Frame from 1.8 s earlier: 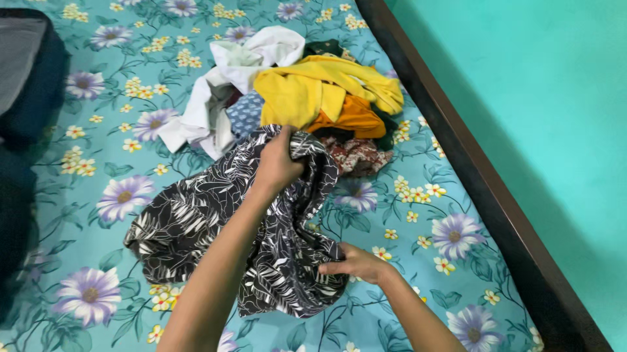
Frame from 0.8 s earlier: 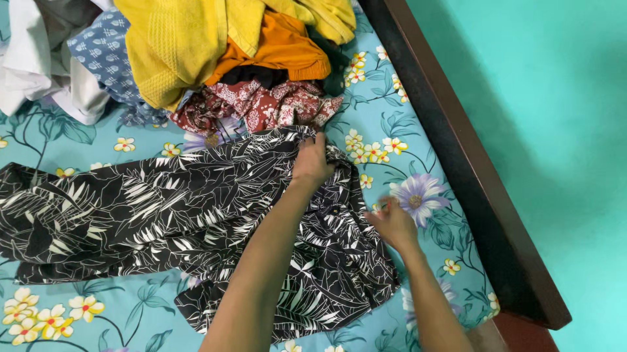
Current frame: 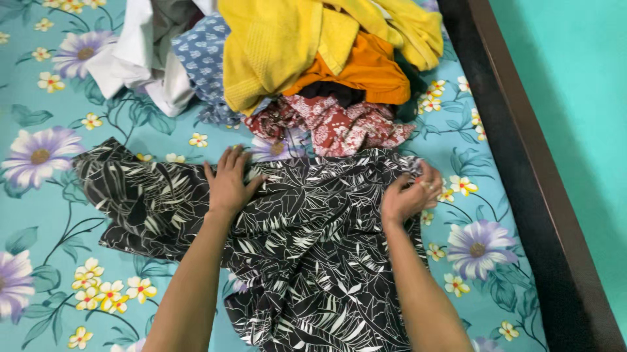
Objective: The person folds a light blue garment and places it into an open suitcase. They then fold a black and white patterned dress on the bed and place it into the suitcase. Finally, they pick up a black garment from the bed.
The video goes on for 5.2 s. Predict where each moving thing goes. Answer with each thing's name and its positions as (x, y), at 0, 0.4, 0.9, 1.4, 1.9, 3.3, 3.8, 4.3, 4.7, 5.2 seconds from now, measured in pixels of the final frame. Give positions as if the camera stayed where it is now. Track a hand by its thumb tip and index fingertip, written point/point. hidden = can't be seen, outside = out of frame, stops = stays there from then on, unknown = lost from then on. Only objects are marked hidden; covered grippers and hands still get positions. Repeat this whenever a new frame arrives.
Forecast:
black and white leaf-patterned garment: (289, 225) (288, 238) (294, 223) (266, 231) (245, 232) (196, 198) (198, 198) (186, 189) (200, 177) (193, 169)
left hand: (266, 178)/(248, 153) (223, 189)/(197, 166) (171, 205)/(147, 177) (102, 233)/(107, 208) (95, 229)/(85, 205) outside (34, 157)/outside (26, 139)/(7, 141) (33, 137)/(22, 143) (23, 133)/(13, 138)
right hand: (405, 177)/(421, 165) (281, 203)/(284, 174) (220, 186)/(227, 167) (173, 205)/(186, 169) (164, 203)/(162, 172) (193, 148)/(196, 150) (161, 152)/(171, 153) (139, 138)/(149, 134) (134, 148)/(131, 137) (135, 124)/(133, 119)

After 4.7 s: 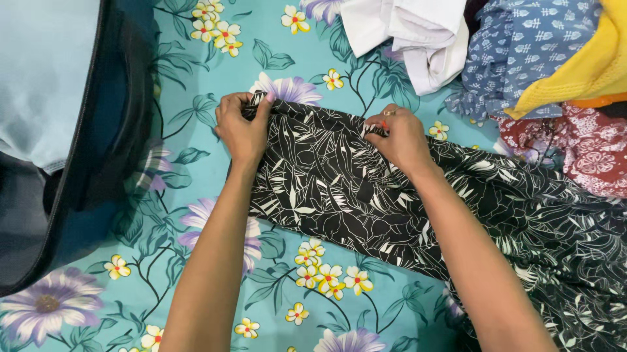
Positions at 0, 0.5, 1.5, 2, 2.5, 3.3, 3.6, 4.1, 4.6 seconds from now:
black and white leaf-patterned garment: (470, 205) (462, 193) (473, 236) (489, 264) (497, 270) (502, 287) (499, 286) (513, 294) (523, 294)
left hand: (271, 98)/(253, 101) (265, 93)/(250, 95) (282, 167)/(271, 138) (311, 214)/(300, 186) outside outside/(460, 344) outside/(457, 348) outside/(456, 338) outside
right hand: (368, 137)/(369, 123) (371, 106)/(370, 100) (390, 206)/(404, 174) (461, 268)/(468, 235) (498, 293)/(503, 257) (573, 337)/(572, 302) outside outside (494, 337)/(484, 320)

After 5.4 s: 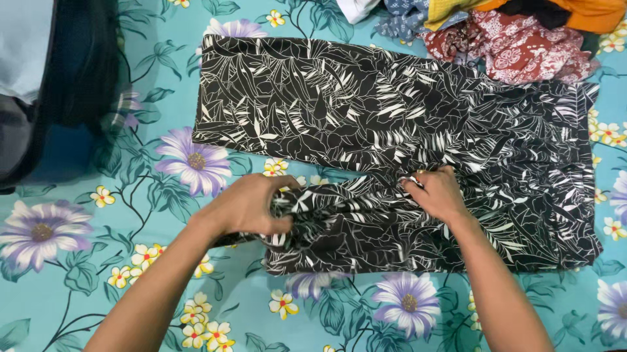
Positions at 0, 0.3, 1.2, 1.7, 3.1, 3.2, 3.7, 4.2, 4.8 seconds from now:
black and white leaf-patterned garment: (411, 156) (409, 151) (385, 143) (372, 138) (381, 143) (376, 143) (376, 153) (380, 162) (391, 165)
left hand: (282, 221)/(289, 191) (248, 204)/(248, 172) (203, 154)/(203, 148) (198, 144)/(180, 134) (255, 175)/(244, 154) (253, 167)/(245, 157) (363, 202)/(360, 169) (454, 178)/(451, 146) (485, 162)/(474, 129)
right hand: (402, 182)/(412, 186) (367, 190)/(360, 167) (299, 171)/(296, 152) (276, 170)/(275, 158) (309, 192)/(300, 182) (345, 179)/(343, 156) (401, 176)/(408, 146) (568, 181)/(620, 183) (585, 165)/(604, 138)

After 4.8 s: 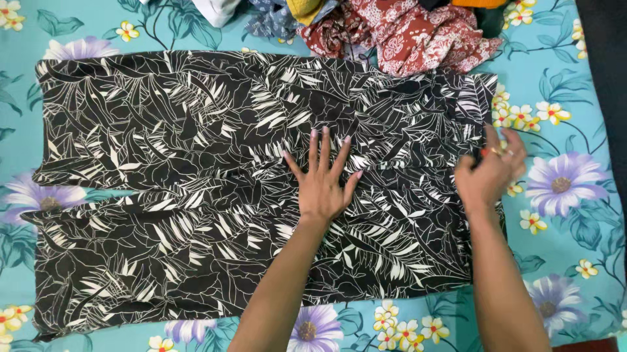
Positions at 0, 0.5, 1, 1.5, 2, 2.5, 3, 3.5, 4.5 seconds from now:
black and white leaf-patterned garment: (269, 181) (269, 181) (276, 180) (296, 162) (292, 159) (292, 179) (260, 220) (254, 233) (285, 185)
left hand: (362, 171)/(349, 135) (348, 141)/(327, 139) (330, 73)/(319, 38) (327, 41)/(315, 27) (316, 56)/(312, 30) (289, 146)/(302, 128) (288, 257)/(301, 251) (316, 288)/(304, 276) (332, 107)/(310, 93)
right hand: (468, 160)/(483, 132) (376, 118)/(399, 89) (384, 103)/(419, 84) (422, 90)/(446, 63) (441, 76)/(458, 54) (491, 147)/(476, 115) (476, 242)/(453, 220) (455, 265)/(452, 244) (493, 116)/(503, 114)

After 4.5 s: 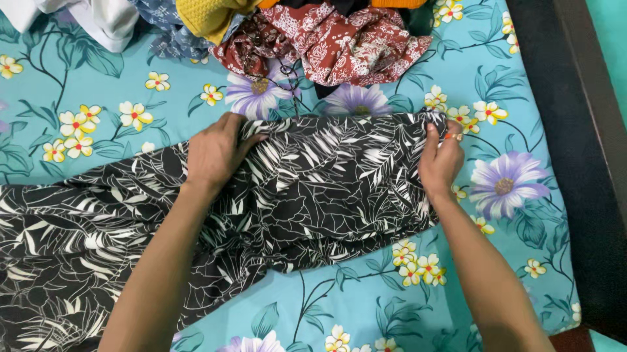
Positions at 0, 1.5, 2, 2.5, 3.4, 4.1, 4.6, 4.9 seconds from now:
black and white leaf-patterned garment: (225, 225) (235, 213) (234, 223) (224, 225) (230, 225) (231, 226) (202, 227) (201, 237)
left hand: (264, 136)/(239, 123) (392, 242)/(400, 196) (291, 211)/(269, 170) (202, 210)/(162, 176) (136, 209)/(83, 185) (91, 215)/(61, 194) outside outside
right hand: (433, 125)/(442, 122) (435, 148)/(452, 127) (355, 190)/(363, 155) (327, 185)/(347, 157) (281, 201)/(289, 170) (135, 227)/(140, 187) (90, 279)/(71, 226) (88, 270)/(63, 230)

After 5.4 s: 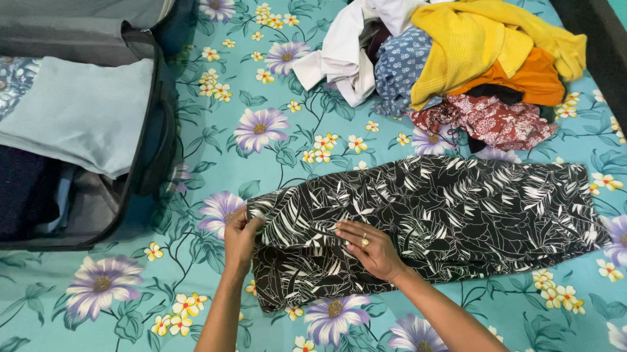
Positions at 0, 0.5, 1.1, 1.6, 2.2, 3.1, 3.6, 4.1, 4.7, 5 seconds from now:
black and white leaf-patterned garment: (421, 225) (422, 224) (421, 225) (415, 219) (399, 213) (397, 213) (390, 217) (389, 220) (391, 222) (403, 222)
left hand: (262, 220)/(264, 213) (269, 217)/(258, 227) (274, 218)/(247, 226) (261, 193)/(248, 192) (273, 221)/(228, 198) (301, 260)/(318, 242) (361, 236)/(353, 217) (384, 239)/(396, 203) (447, 232)/(431, 203) (452, 231)/(438, 203)
right hand: (348, 245)/(337, 232) (333, 267)/(323, 255) (333, 293)/(322, 286) (309, 210)/(311, 182) (339, 228)/(328, 209) (417, 261)/(414, 254) (410, 236)/(411, 221) (465, 248)/(477, 225) (473, 248)/(477, 227) (470, 256)/(468, 234)

